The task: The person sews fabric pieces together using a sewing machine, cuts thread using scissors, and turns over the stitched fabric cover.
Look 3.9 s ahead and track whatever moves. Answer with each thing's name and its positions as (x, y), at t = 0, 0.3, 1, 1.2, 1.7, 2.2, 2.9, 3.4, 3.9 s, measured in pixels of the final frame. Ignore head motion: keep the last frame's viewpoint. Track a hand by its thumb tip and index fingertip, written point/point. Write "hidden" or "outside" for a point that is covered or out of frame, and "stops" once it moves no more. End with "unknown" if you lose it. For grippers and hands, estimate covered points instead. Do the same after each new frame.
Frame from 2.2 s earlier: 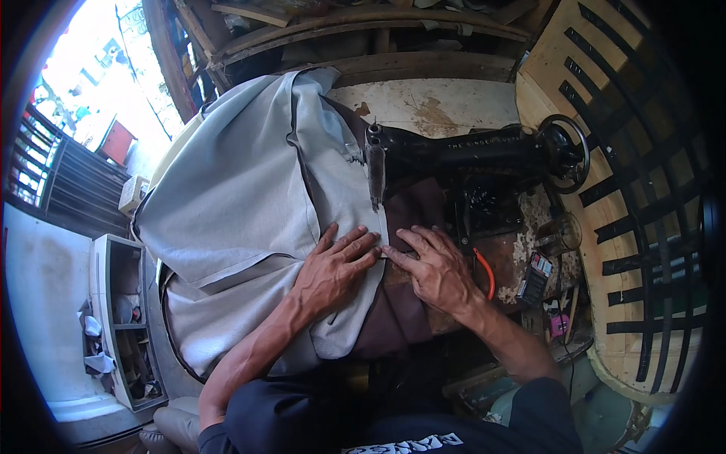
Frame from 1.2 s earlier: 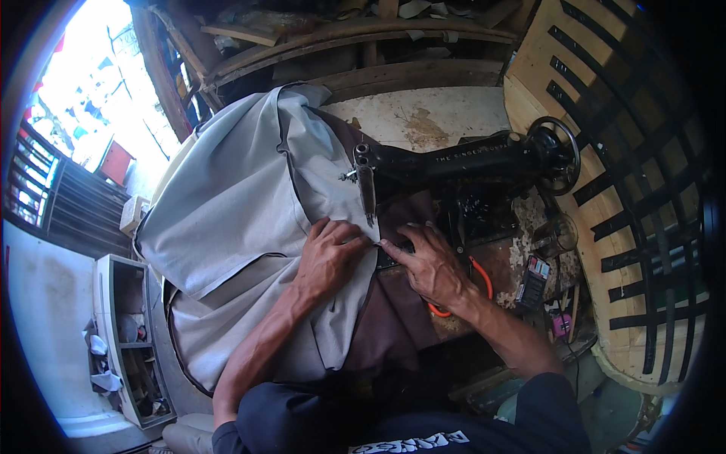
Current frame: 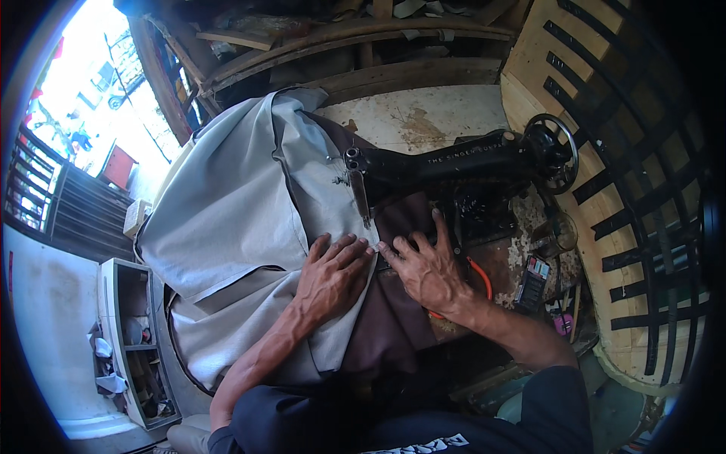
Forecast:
grey and maroon fabric cover: (289, 236) (286, 237) (284, 234) (280, 235) (279, 233) (277, 234) (276, 234) (269, 243) (243, 249)
left hand: (362, 273)/(370, 251) (358, 269)/(366, 246) (355, 255)/(364, 231) (354, 254)/(362, 230) (357, 251)/(362, 228) (357, 255)/(365, 231) (355, 255)/(363, 230) (349, 250)/(356, 226) (283, 258)/(277, 247)
right hand: (401, 267)/(384, 245) (400, 261)/(380, 240) (405, 245)/(378, 227) (404, 241)/(381, 225) (391, 171)/(373, 168) (382, 180)/(365, 169) (387, 160)/(366, 161) (411, 216)/(412, 211) (503, 218)/(510, 198)

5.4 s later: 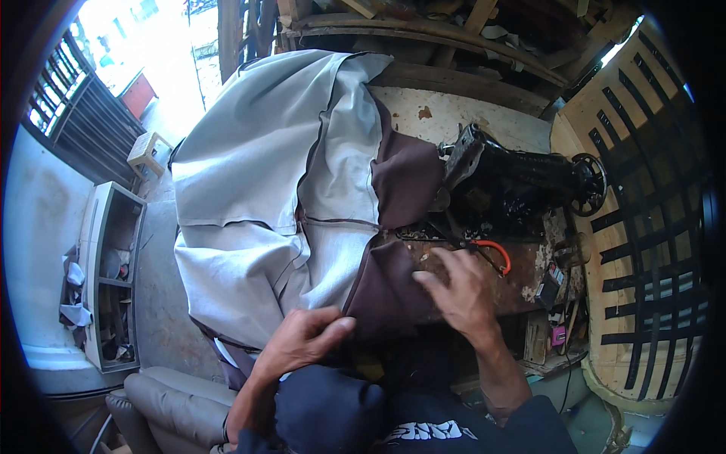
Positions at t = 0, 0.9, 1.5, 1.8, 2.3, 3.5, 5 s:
grey and maroon fabric cover: (301, 210) (285, 232) (239, 252) (229, 263) (229, 268) (133, 244) (294, 229)
left hand: (343, 318)/(334, 322) (215, 368)/(228, 365) (80, 367)/(107, 381) (152, 418)/(168, 412) (200, 439)/(200, 419) unknown
right hand: (419, 276)/(436, 251) (394, 272)/(388, 269) (304, 259)/(308, 256) (324, 300)/(325, 284) (296, 283)/(266, 263) (130, 143)/(131, 145) (364, 170)/(383, 162)

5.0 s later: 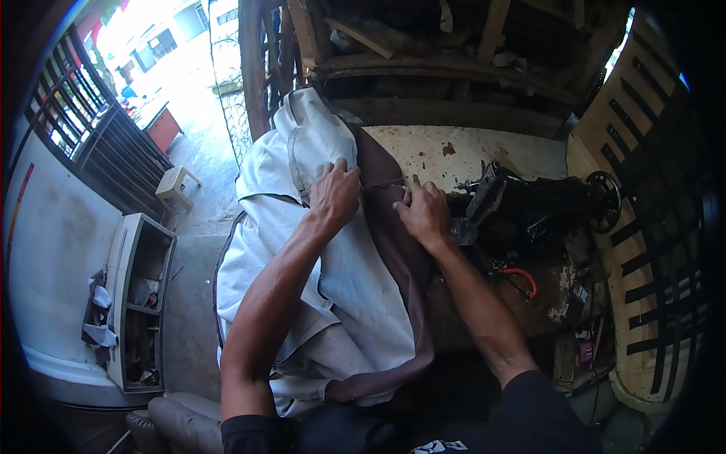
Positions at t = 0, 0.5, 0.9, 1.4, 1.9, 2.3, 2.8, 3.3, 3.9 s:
grey and maroon fabric cover: (329, 267) (333, 254) (332, 250) (324, 241) (311, 243) (263, 219) (321, 261) (323, 260) (332, 250)
left hand: (347, 190)/(357, 177) (390, 178)/(401, 166) (372, 131)/(362, 133) (343, 105)/(338, 95) (400, 358)/(377, 314) (187, 285)/(180, 242) (426, 376)/(422, 353) (376, 249)/(367, 237) (356, 177)/(350, 174)
right hand: (393, 208)/(409, 199) (387, 208)/(402, 192) (371, 207)/(381, 195) (383, 163)/(372, 161) (380, 142)/(367, 150) (351, 108)/(337, 112) (398, 179)/(400, 173) (390, 180)/(393, 172) (373, 200)/(370, 191)

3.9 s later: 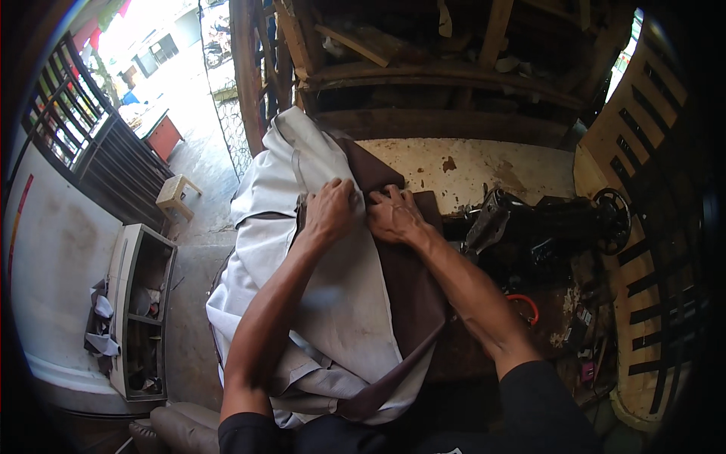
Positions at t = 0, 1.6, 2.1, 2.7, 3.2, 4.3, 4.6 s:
grey and maroon fabric cover: (329, 272) (329, 274) (330, 276) (336, 294) (327, 288) (348, 269) (350, 263)
left hand: (352, 197)/(347, 193) (356, 228)/(361, 207) (369, 242)/(366, 212) (393, 333)/(384, 292) (399, 333)/(390, 292) (426, 334)/(425, 307) (442, 280)/(447, 258)
right hand: (372, 219)/(369, 209) (377, 237)/(379, 216) (425, 330)/(423, 303) (454, 422)/(444, 408) (366, 195)/(379, 189) (441, 298)/(450, 273) (426, 321)/(439, 296)

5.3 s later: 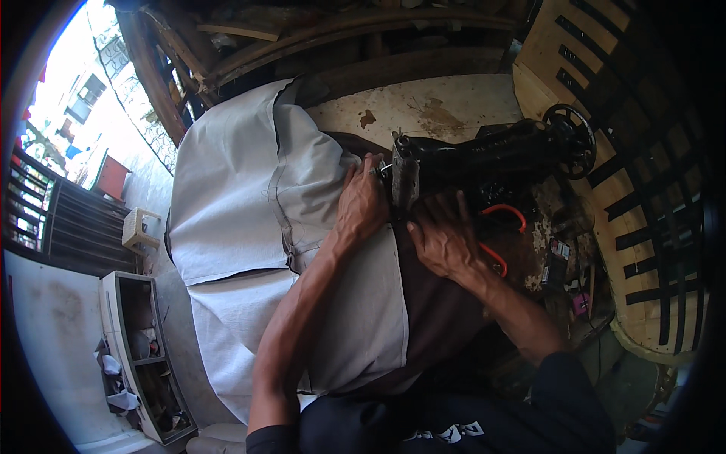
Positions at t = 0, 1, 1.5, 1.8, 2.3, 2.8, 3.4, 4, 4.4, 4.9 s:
left hand: (383, 192)/(382, 163) (377, 270)/(381, 237) (397, 273)/(396, 233) (408, 263)/(403, 223) (420, 286)/(411, 241) (422, 283)/(412, 236) unknown
right hand: (415, 226)/(420, 208) (410, 272)/(406, 237) (418, 266)/(420, 228) (425, 248)/(427, 215) (431, 261)/(425, 231) (435, 224)/(423, 205) (391, 161)/(396, 150) (399, 148)/(405, 139) (405, 218)/(419, 224) (413, 224)/(417, 223)

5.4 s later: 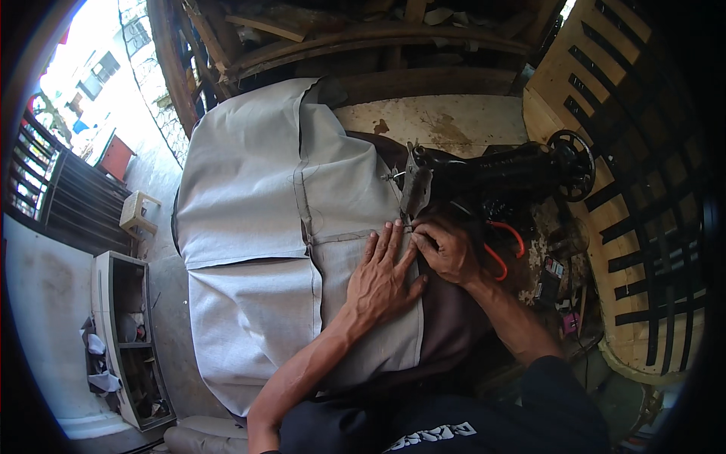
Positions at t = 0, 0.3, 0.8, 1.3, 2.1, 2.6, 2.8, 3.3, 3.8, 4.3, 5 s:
left hand: (422, 277)/(412, 234) (422, 276)/(411, 232) (416, 271)/(404, 229) (398, 261)/(404, 226) (400, 260)/(404, 227) (405, 262)/(409, 227) (404, 262)/(406, 227) (402, 263)/(403, 227) (405, 269)/(405, 236) (408, 276)/(407, 243) (410, 266)/(408, 233)
right hand: (416, 236)/(416, 229) (415, 234)/(413, 226) (416, 237)/(417, 232) (414, 242)/(414, 234) (577, 96)/(579, 102) (586, 133)/(584, 146) (574, 127)/(574, 141) (596, 155)/(579, 156) (428, 203)/(422, 190) (411, 200)/(404, 172) (415, 190)/(414, 165)

